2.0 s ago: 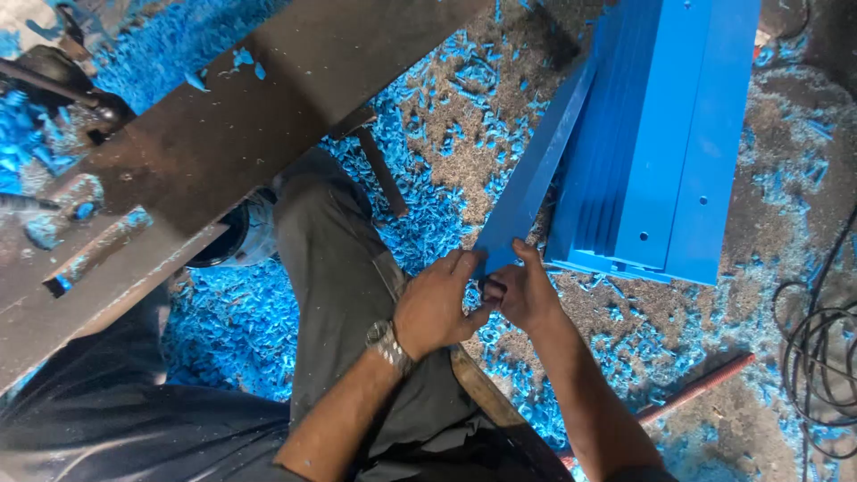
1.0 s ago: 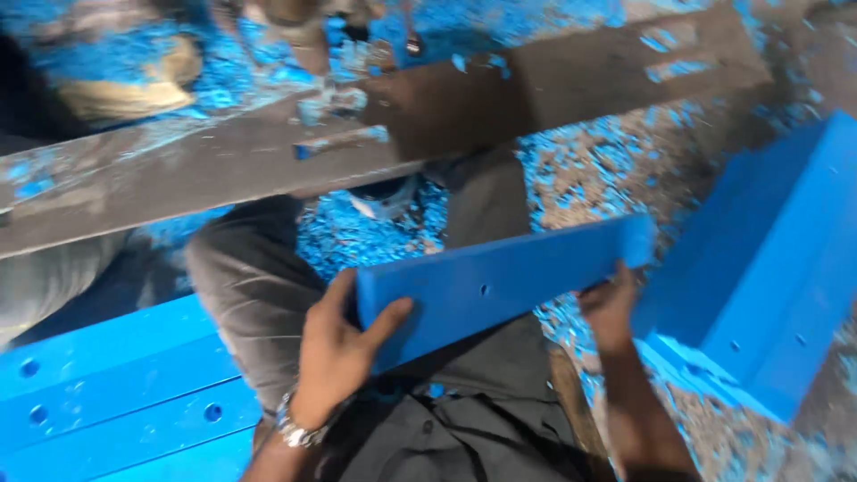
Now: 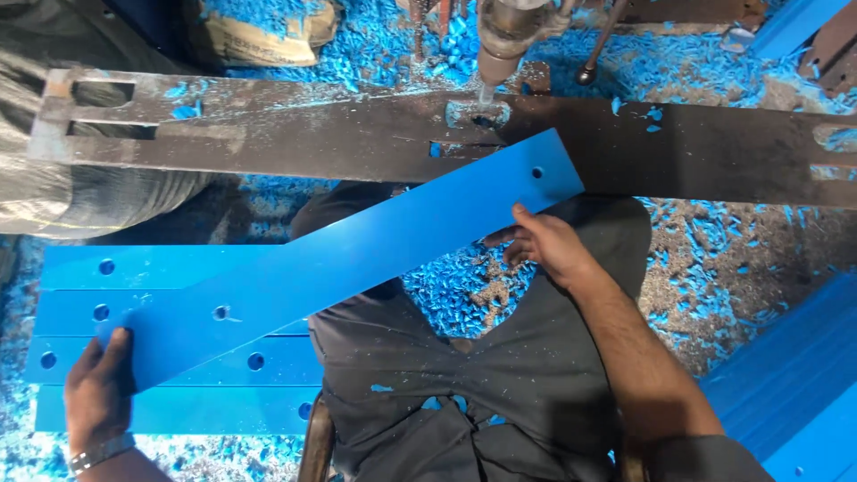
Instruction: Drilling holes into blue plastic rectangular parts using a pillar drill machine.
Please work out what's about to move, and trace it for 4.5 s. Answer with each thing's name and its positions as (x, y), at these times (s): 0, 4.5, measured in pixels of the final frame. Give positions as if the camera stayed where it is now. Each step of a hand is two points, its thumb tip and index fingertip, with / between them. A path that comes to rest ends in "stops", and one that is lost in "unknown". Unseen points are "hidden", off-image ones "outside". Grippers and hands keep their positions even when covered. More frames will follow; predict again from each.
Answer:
metal spoked drill feed handle: (603, 40) outside
left hand: (119, 335)/(132, 336) (463, 185)/(434, 112)
right hand: (520, 207)/(503, 225) outside

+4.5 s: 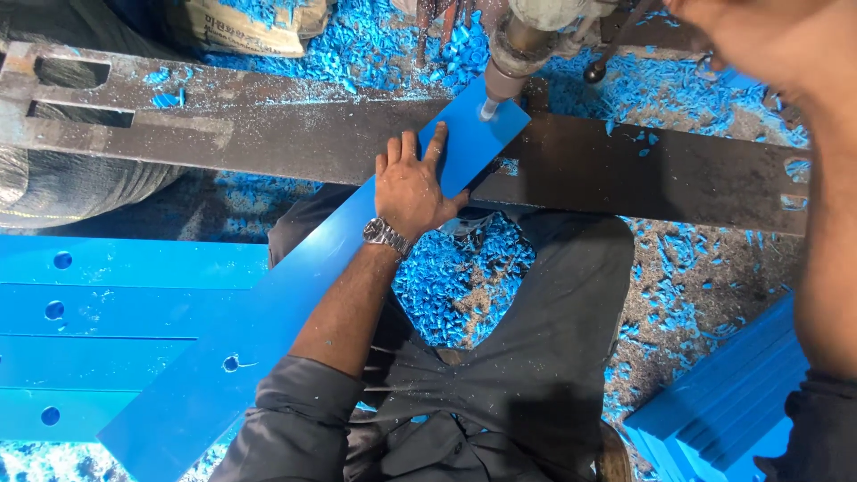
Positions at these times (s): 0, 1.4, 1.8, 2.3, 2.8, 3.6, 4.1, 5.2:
long blue plastic plate with two holes: (321, 274) (328, 277) (329, 275) (331, 274) (333, 279) (339, 270) stops
metal spoked drill feed handle: (656, 11) (667, 56) (679, 40) (676, 37) (675, 33) (675, 35) (676, 40) (670, 46)
left hand: (463, 198)/(440, 120) (467, 200)/(443, 121) (470, 202)/(444, 122) (468, 200)/(443, 121) (472, 196)/(417, 119) stops
right hand: (668, 15)/(682, 6) (669, 28)/(661, 38) (661, 43)/(652, 60) (654, 26)/(652, 46) (655, 40)/(650, 62) (652, 43)/(659, 32) (653, 49)/(664, 30) (647, 46)/(633, 77)

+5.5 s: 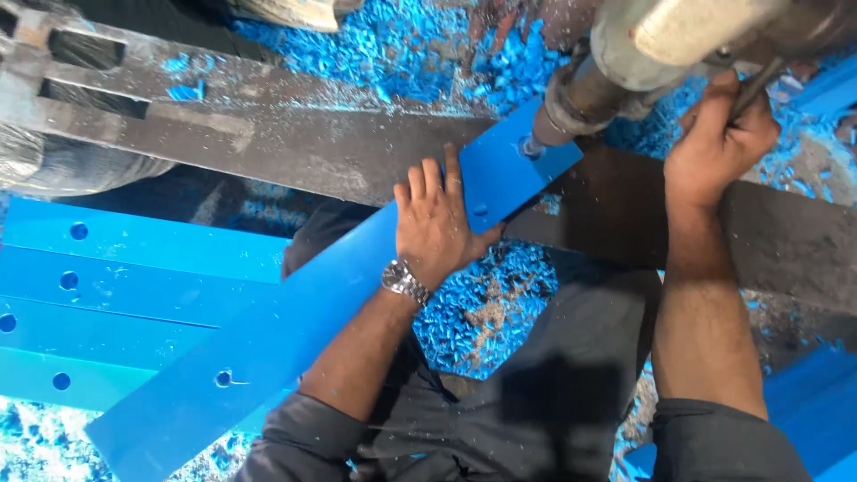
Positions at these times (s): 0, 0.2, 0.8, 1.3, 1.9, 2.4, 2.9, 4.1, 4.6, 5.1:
long blue plastic plate with two holes: (343, 292) (340, 286) (342, 296) (342, 288) (343, 292) (328, 265) (310, 254) (308, 274) (312, 276) (290, 282)
metal spoked drill feed handle: (761, 80) (757, 74) (759, 84) (758, 76) (751, 69) (755, 65) (748, 77) (773, 92) (746, 69) (724, 51)
left hand: (497, 228)/(443, 139) (498, 227)/(442, 138) (499, 232)/(443, 141) (498, 232)/(443, 141) (498, 228)/(440, 141) (487, 227)/(439, 132) (482, 228)/(436, 130) (479, 233)/(437, 137) (477, 244)/(438, 146) (467, 309)/(450, 204)
right hand: (729, 76)/(701, 109) (726, 76)/(697, 111) (740, 75)/(708, 106) (719, 75)/(691, 104) (718, 61)/(687, 82) (720, 57)/(697, 66) (725, 69)/(721, 61) (747, 152)/(768, 155) unknown

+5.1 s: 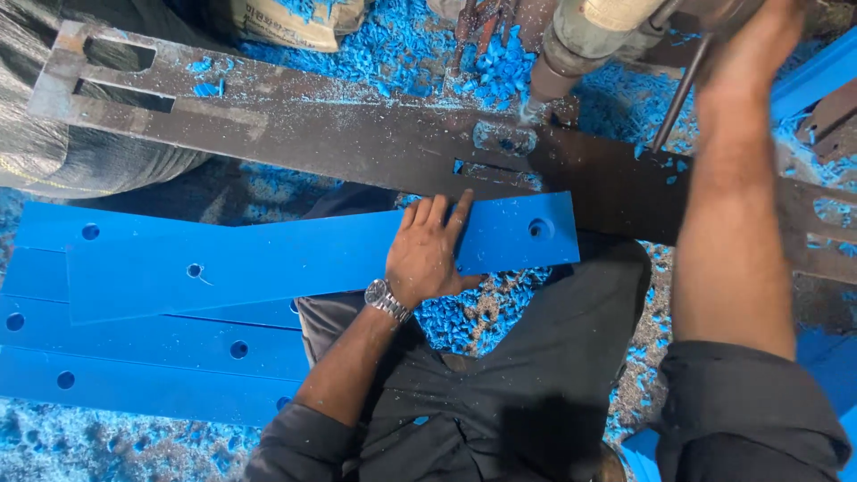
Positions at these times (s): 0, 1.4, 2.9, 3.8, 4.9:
long blue plastic plate with two holes: (321, 256) (500, 148) (405, 257) (429, 238) (415, 215)
metal spoked drill feed handle: (703, 54) (718, 236) (718, 236) (754, 23) (759, 50)
left hand: (481, 284)/(466, 186) (490, 337)/(423, 285) (397, 311)/(395, 230) (472, 265)/(476, 187) (470, 222)/(467, 138)
right hand: outside (498, 283)/(538, 224) (574, 284)/(570, 272) (654, 43)/(670, 44) (673, 111)/(661, 149)

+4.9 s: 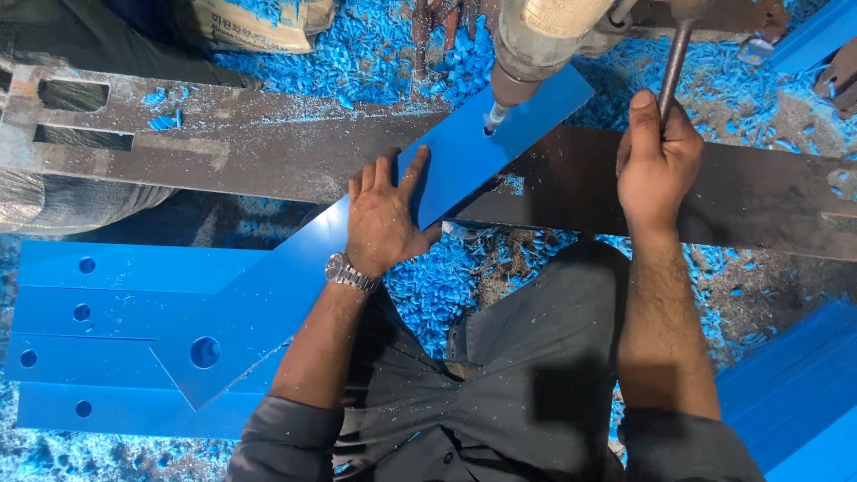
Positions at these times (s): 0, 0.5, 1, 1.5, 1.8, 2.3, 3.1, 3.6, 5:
long blue plastic plate with two holes: (382, 230) (388, 236) (390, 239) (388, 241) (385, 241) (388, 244) (383, 244) (384, 239) (369, 212)
metal spoked drill feed handle: (678, 56) (688, 25) (705, 25) (724, 25) (729, 24) (684, 42) (674, 33) stops
left hand: (441, 231)/(426, 147) (467, 216)/(447, 125) (470, 219)/(449, 128) (469, 221)/(447, 129) (468, 219)/(444, 128) (469, 218)/(444, 129) (471, 217)/(441, 127) (474, 211)/(421, 124) (462, 209)/(416, 120)
right hand: (642, 97)/(634, 138) (649, 56)/(642, 56) unknown

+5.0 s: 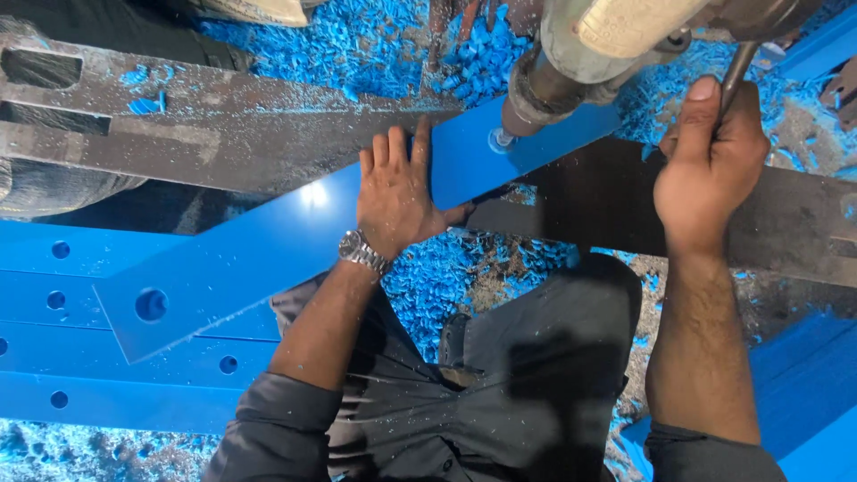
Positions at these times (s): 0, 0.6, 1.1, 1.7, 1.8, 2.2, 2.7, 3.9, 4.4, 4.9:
long blue plastic plate with two holes: (367, 212) (375, 221) (370, 216) (368, 200) (361, 196) (367, 190) (367, 192) (366, 182) (369, 177) (373, 174)
metal spoked drill feed handle: (741, 60) (738, 67) (742, 68) (741, 63) (734, 70) (746, 68) (741, 70) (738, 65) (742, 69) (715, 82)
left hand: (464, 212)/(420, 116) (443, 227)/(387, 141) (440, 226)/(387, 138) (434, 222)/(388, 132) (435, 222)/(388, 129) (433, 221)/(390, 129) (430, 219)/(390, 126) stops
right hand: (705, 97)/(690, 120) (706, 95)/(688, 121) (707, 90)/(686, 113) (706, 88)/(690, 102) (703, 92)/(687, 105) (704, 90)/(674, 117) (698, 72)/(671, 116) (692, 76)/(666, 93) (692, 73)/(675, 88) (675, 62)/(692, 54)

